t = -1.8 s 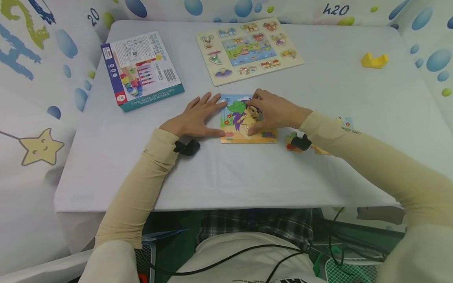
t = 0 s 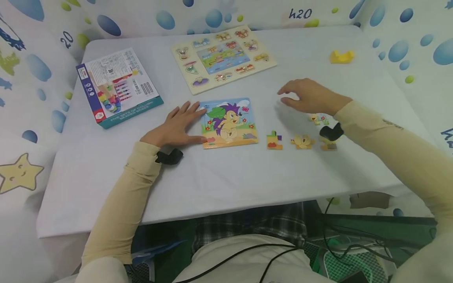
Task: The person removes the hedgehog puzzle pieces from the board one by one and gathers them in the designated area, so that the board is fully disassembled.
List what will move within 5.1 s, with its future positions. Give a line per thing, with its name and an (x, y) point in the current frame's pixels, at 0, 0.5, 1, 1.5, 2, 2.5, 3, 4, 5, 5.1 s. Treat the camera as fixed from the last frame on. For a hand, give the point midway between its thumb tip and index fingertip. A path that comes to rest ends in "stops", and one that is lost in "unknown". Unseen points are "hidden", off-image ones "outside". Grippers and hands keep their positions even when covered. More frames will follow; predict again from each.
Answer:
hedgehog snout and flower puzzle piece: (319, 119) (320, 119) (313, 116) (256, 112) (239, 119) stops
right hand: (273, 101) (319, 119) (313, 118) (259, 115) (241, 125) (242, 123) (235, 128) (238, 123) (270, 142) (271, 142)

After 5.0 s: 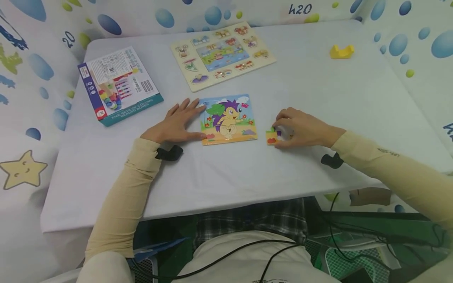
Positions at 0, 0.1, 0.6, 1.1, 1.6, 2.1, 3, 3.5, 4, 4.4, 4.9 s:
puzzle piece with red stones: (273, 137) (273, 137) (263, 129) (218, 129) (212, 130) stops
yellow hedgehog belly puzzle piece: (301, 139) (301, 139) (301, 139) (301, 139) (301, 139) (301, 139) (301, 139) (302, 138) (298, 136) (266, 123) (228, 128)
right hand: (270, 139) (270, 139) (259, 130) (215, 130) (210, 133) (215, 141) (274, 117) (301, 140) (299, 137) (266, 125) (229, 133)

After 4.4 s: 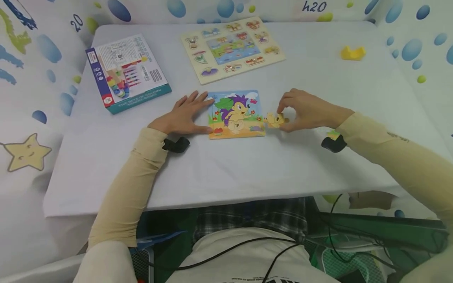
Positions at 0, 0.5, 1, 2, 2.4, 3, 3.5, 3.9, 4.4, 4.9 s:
yellow hedgehog belly puzzle piece: (275, 120) (236, 123) (235, 123) (235, 125) stops
puzzle piece with grass and gray stones: (333, 136) (333, 136) (333, 136) (333, 136) (333, 136) (333, 136) (333, 136) (340, 141) (307, 118) (256, 125)
right hand: (275, 123) (236, 129) (235, 128) (233, 133) (233, 134) (305, 119) (340, 142) (340, 143) (306, 123) (257, 126)

